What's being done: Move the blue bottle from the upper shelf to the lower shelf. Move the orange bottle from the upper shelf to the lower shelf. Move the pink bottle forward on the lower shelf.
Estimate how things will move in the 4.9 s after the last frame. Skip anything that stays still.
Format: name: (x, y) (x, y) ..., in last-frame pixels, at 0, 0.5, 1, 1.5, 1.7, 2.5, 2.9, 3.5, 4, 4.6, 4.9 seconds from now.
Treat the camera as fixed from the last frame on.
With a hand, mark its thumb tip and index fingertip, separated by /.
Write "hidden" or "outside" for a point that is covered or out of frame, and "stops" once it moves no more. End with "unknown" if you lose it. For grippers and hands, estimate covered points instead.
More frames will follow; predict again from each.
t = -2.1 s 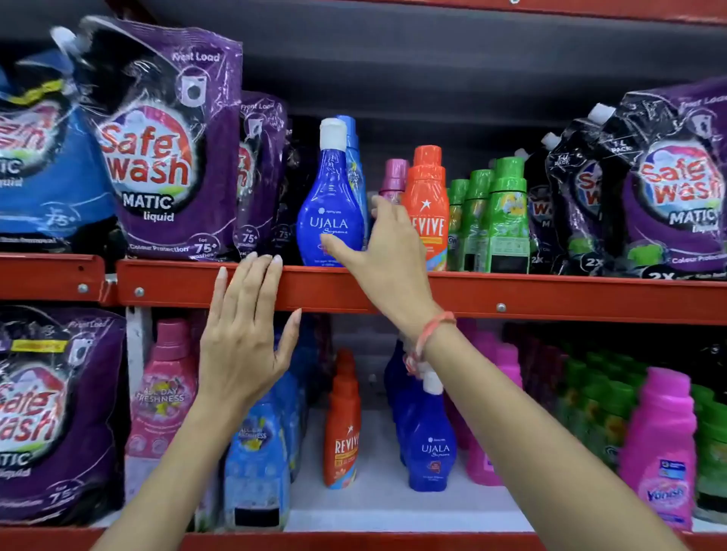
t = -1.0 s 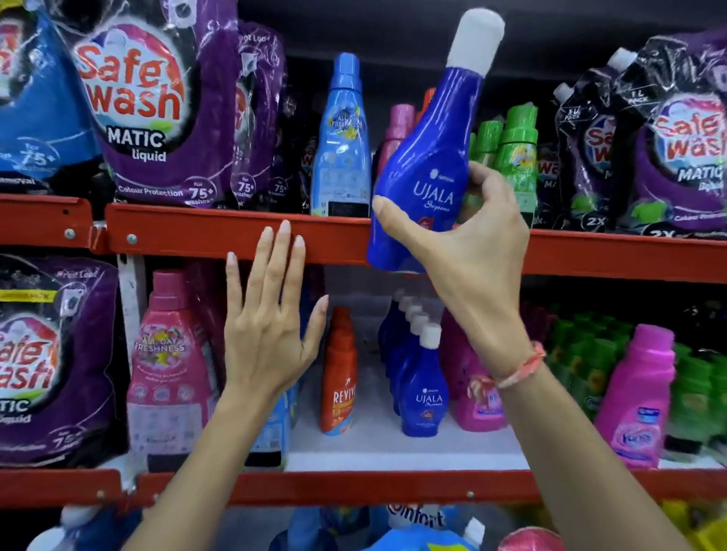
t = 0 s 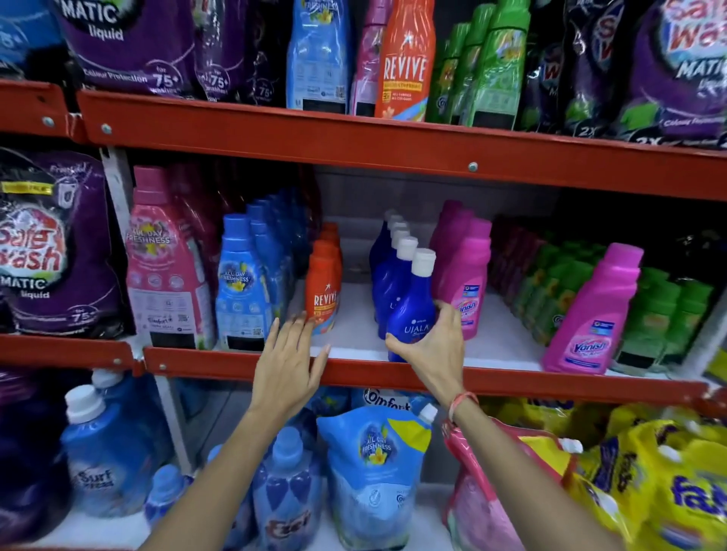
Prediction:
orange Revive bottle: (407, 57) (407, 57) (407, 57) (407, 50) (411, 49) (416, 189) (350, 286) (334, 308) stops
left hand: (324, 346)/(307, 327) (324, 352)/(302, 343) (323, 353)/(302, 343) (321, 355)/(298, 349) (320, 355)/(299, 347) (323, 358)/(299, 340) (329, 365)/(299, 345) (327, 361)/(299, 340) (327, 361)/(298, 348) (326, 352)/(300, 351) (321, 352)/(298, 350)
right hand: (387, 336)/(428, 302) (389, 340)/(424, 302) (433, 162)/(449, 140) (376, 68)/(428, 68) (377, 75)/(418, 76) (377, 202)/(417, 189) (320, 298)/(364, 279) (308, 319)/(347, 305) (387, 322)/(395, 325) (546, 337)/(620, 338) (549, 331)/(612, 335)

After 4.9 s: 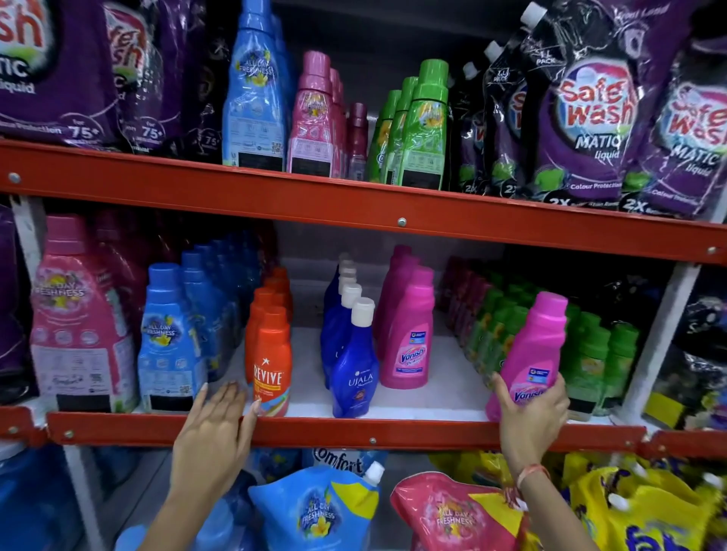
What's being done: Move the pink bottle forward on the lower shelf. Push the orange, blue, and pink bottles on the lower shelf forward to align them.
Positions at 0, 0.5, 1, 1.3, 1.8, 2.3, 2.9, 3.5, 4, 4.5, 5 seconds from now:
orange Revive bottle: (271, 364) (271, 364) (271, 364) (271, 364) (272, 363) (256, 363) stops
pink Vanish bottle: (533, 358) (440, 345) (423, 351) stops
left hand: (258, 410)/(235, 406) (256, 405)/(237, 404) (257, 406)/(239, 401) (254, 404)/(250, 396) (212, 346)/(258, 347) (178, 353)/(241, 352) (197, 358)/(229, 356) (326, 351)/(350, 360) (311, 342)/(345, 357) (306, 350)/(329, 351) (407, 361)/(422, 385)
right hand: (494, 378)/(553, 380) (410, 367)/(440, 349) (400, 381)/(426, 354) (391, 381)/(410, 362) (301, 347)/(277, 368) (287, 341)/(253, 363) (314, 350)/(286, 362) (378, 356)/(365, 358) (378, 359)/(352, 375) (423, 337)/(394, 348) (452, 345)/(420, 369)

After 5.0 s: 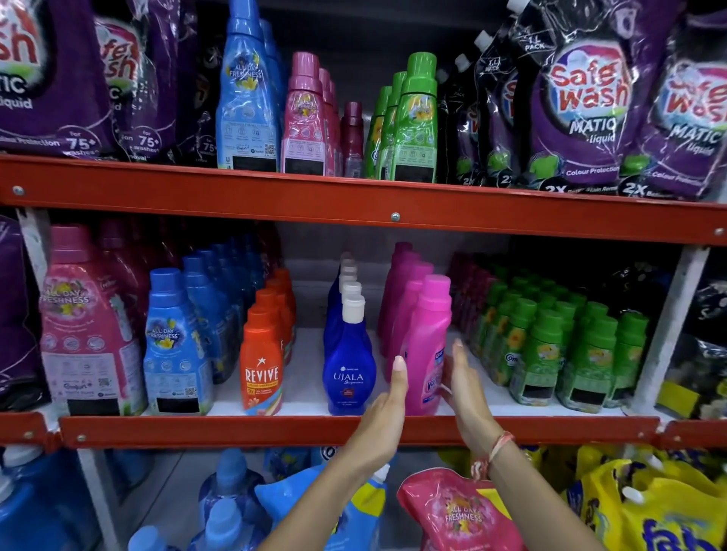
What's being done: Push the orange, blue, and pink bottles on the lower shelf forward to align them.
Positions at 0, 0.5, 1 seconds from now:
left hand: (404, 356)/(424, 381) (392, 335)/(398, 356) (393, 340)/(401, 357)
right hand: (453, 340)/(423, 365) (465, 343)/(429, 369) (465, 344)/(438, 366)

